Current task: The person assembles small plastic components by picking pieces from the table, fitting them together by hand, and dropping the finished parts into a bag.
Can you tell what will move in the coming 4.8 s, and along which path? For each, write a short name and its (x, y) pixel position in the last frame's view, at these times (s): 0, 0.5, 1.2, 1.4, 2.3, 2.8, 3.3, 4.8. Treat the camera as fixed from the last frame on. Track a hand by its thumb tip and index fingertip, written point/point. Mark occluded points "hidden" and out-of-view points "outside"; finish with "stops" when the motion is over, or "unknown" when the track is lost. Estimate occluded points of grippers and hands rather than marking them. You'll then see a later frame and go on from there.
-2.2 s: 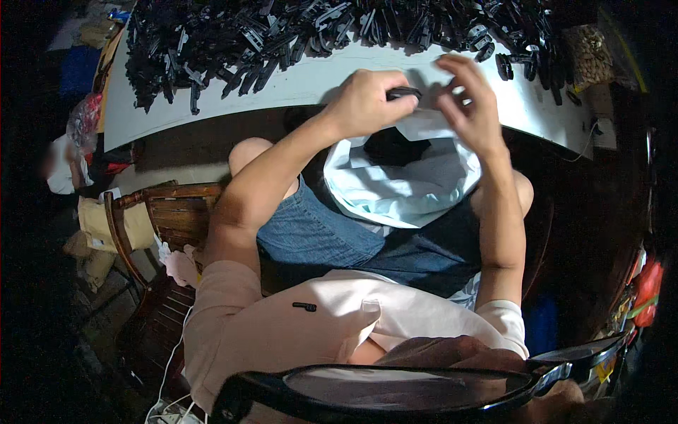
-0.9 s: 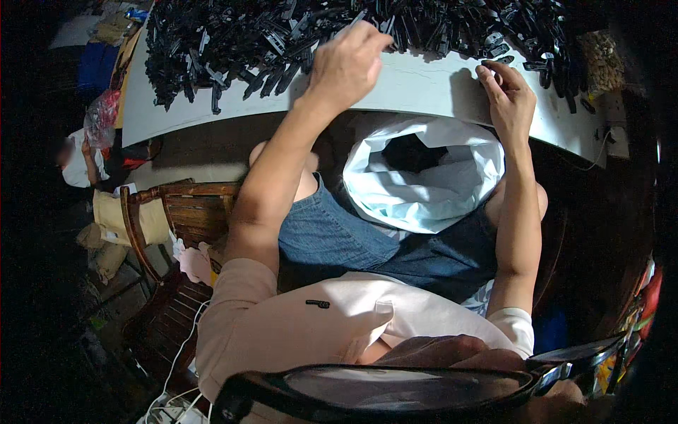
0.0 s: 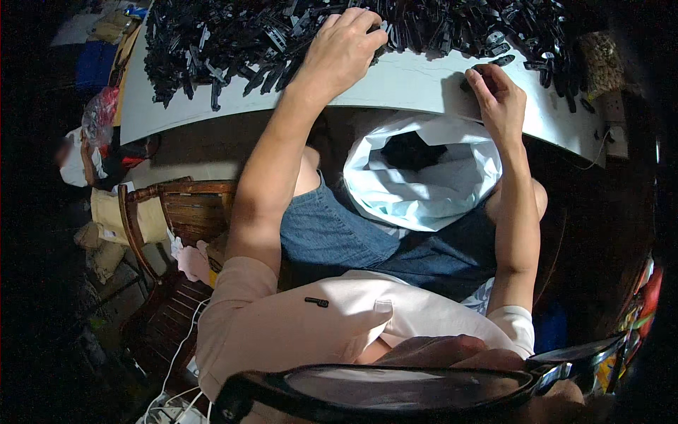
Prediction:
long black plastic clip base: (375, 30) (394, 36) (435, 79) (432, 86) hidden hidden hidden hidden
short black plastic clip lever: (479, 76) (448, 79) (434, 89) (434, 93) hidden hidden hidden hidden
long black plastic clip base: hidden hidden hidden hidden (346, 58) (401, 75) (421, 88) hidden
short black plastic clip lever: (502, 60) (502, 60) (502, 60) (502, 60) (503, 68) (421, 93) (421, 96) hidden
left hand: (370, 44)/(381, 38) (392, 35)/(399, 38) (437, 101)/(440, 72) (435, 102)/(434, 80) (376, 76)/(359, 67) (399, 87)/(396, 68) (422, 110)/(418, 84) (379, 56)/(357, 43)
right hand: (469, 71)/(473, 70) (457, 81)/(456, 73) (449, 91)/(447, 89) (461, 84)/(458, 86) (507, 74)/(515, 67) (433, 95)/(425, 84) (432, 99)/(430, 97) (495, 66)/(504, 63)

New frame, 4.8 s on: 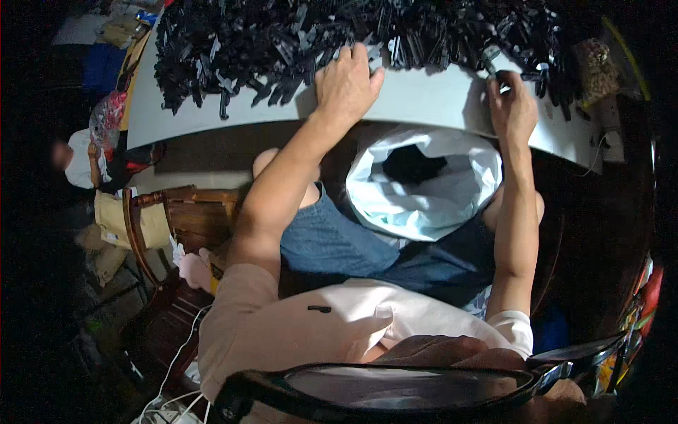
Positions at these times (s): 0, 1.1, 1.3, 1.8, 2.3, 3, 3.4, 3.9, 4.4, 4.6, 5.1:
long black plastic clip base: (362, 55) (409, 89) (407, 106) (407, 105) (407, 103) (430, 97) (435, 101) (434, 98) (435, 98) (429, 98) (432, 112)
short black plastic clip lever: (502, 81) (421, 106) (422, 112) (413, 109) (414, 109) (431, 105) (436, 108) (430, 110) (430, 113) (427, 115) (431, 125)
left hand: (380, 71)/(360, 58) (398, 93)/(401, 80) (407, 122)/(415, 120) (420, 116)/(420, 111) (417, 113)/(415, 108) (431, 115)/(427, 92) (433, 109)/(434, 96) (437, 115)/(435, 92) (433, 122)/(434, 91) (431, 121)/(428, 99) (434, 135)/(425, 114)
right hand: (490, 78)/(498, 75) (430, 111)/(434, 95) (423, 120)/(424, 102) (423, 118)/(423, 101) (424, 120)/(424, 103) (459, 98)/(443, 118) (454, 101)/(432, 122) (449, 104)/(427, 123) (451, 104)/(430, 124) (464, 92)/(445, 112) (529, 82)/(541, 79)

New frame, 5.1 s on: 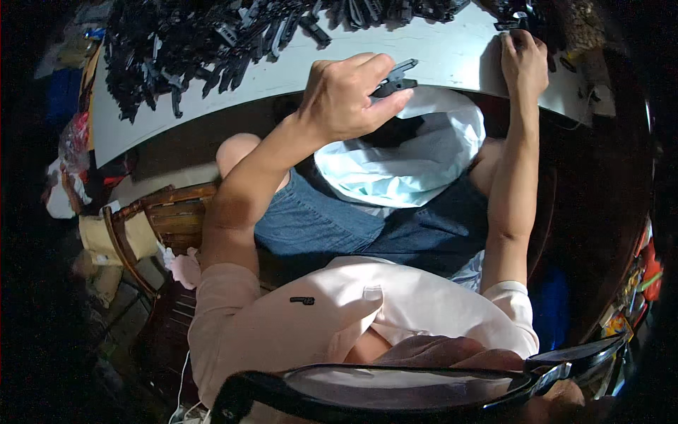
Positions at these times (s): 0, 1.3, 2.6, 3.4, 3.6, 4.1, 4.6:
long black plastic clip base: (396, 71) (394, 85) hidden hidden hidden hidden hidden
long black plastic clip base: hidden hidden (324, 35) (386, 57) (385, 62) hidden hidden
short black plastic clip lever: hidden hidden (405, 45) (386, 67) (387, 70) hidden hidden
short black plastic clip lever: hidden hidden (466, 26) (466, 26) (466, 26) (472, 27) (453, 34)
left hand: (402, 96)/(388, 74) (402, 102)/(389, 83) (324, 46)/(316, 36) (389, 82)/(380, 53) (389, 84)/(378, 65) (400, 96)/(382, 71) (342, 34)/(327, 29)
right hand: (505, 32)/(518, 28) (453, 36)/(448, 47) (413, 53)/(407, 41) (397, 71)/(393, 65) (408, 64)/(407, 62) (473, 33)/(483, 25) (450, 35)/(457, 27)

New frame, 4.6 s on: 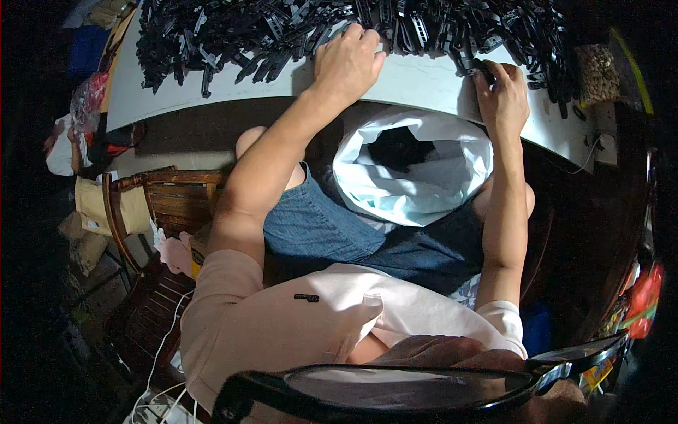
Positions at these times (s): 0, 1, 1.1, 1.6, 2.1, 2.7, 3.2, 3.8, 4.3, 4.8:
long black plastic clip base: (369, 40) (407, 96) (407, 98) (420, 107) hidden hidden hidden hidden hidden hidden
short black plastic clip lever: (484, 72) (418, 100) (418, 101) (427, 112) hidden hidden hidden hidden hidden hidden
long black plastic clip base: hidden hidden hidden hidden hidden (433, 63) (426, 67) (439, 78) (436, 113) hidden
short black plastic clip lever: hidden hidden hidden hidden (479, 62) (487, 76) (439, 81) (437, 86) (437, 119) hidden
left hand: (384, 52)/(372, 44) (424, 112)/(426, 105) (425, 111)/(426, 108) (427, 121)/(423, 115) (460, 90)/(461, 71) (429, 78)/(424, 65) (412, 77)/(418, 58) (432, 101)/(434, 70) (437, 131)/(428, 108) (380, 44)/(397, 30)
right hand: (480, 72)/(488, 66) (425, 113)/(422, 93) (424, 114)/(421, 94) (469, 90)/(464, 69) (472, 61)/(476, 53) (479, 72)/(485, 66) (452, 84)/(448, 72) (446, 93)/(446, 85) (469, 74)/(474, 60) (454, 76)/(459, 66)

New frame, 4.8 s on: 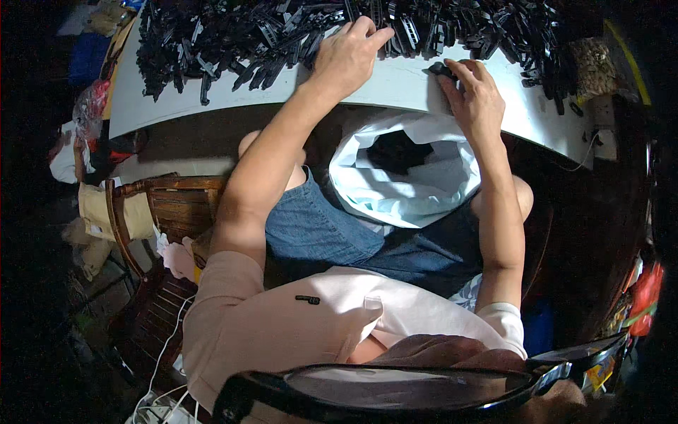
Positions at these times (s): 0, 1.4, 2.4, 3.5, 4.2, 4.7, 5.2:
short black plastic clip lever: (443, 70) (411, 95) (418, 129) hidden hidden hidden hidden
long black plastic clip base: (375, 38) (398, 86) (413, 124) hidden hidden hidden hidden
long black plastic clip base: hidden (417, 73) (417, 73) (396, 51) (382, 46) (426, 72) (427, 81)
short black plastic clip lever: hidden hidden hidden (482, 62) (477, 65) (433, 84) (432, 92)
left hand: (372, 47)/(388, 33) (404, 66)/(411, 69) (415, 137)/(418, 122) (399, 78)/(395, 67) (373, 57)/(370, 39) (432, 94)/(424, 67) (430, 103)/(427, 72)
right hand: (447, 76)/(451, 66) (417, 103)/(416, 88) (500, 61)/(505, 49) (476, 64)/(486, 56) (490, 65)/(482, 62) (444, 81)/(434, 82) (446, 83)/(426, 97)

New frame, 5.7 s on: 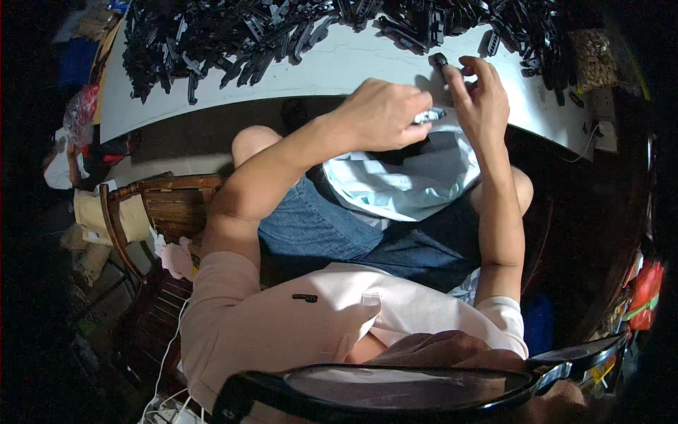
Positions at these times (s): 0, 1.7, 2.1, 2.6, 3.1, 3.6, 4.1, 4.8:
short black plastic clip lever: (441, 64) (415, 79) (417, 107) hidden hidden hidden hidden hidden
long black plastic clip base: hidden (405, 73) (413, 102) hidden hidden hidden hidden hidden
long black plastic clip base: hidden hidden hidden (392, 25) (400, 36) (431, 60) (432, 67) (423, 111)
short black plastic clip lever: hidden hidden (526, 70) (529, 66) (535, 77) (441, 75) (431, 77) (425, 117)
left hand: (429, 130)/(416, 106) (413, 85)/(408, 77) (423, 120)/(414, 97) (403, 42)/(400, 20) (399, 48)/(391, 30) (425, 57)/(430, 69) (435, 91)/(430, 63) (433, 128)/(411, 107)
right hand: (451, 68)/(459, 64) (426, 89)/(424, 71) (520, 70)/(532, 63) (518, 64)/(537, 63) (525, 74)/(538, 72) (456, 73)/(449, 60) (448, 74)/(444, 77) (487, 51)/(496, 42)

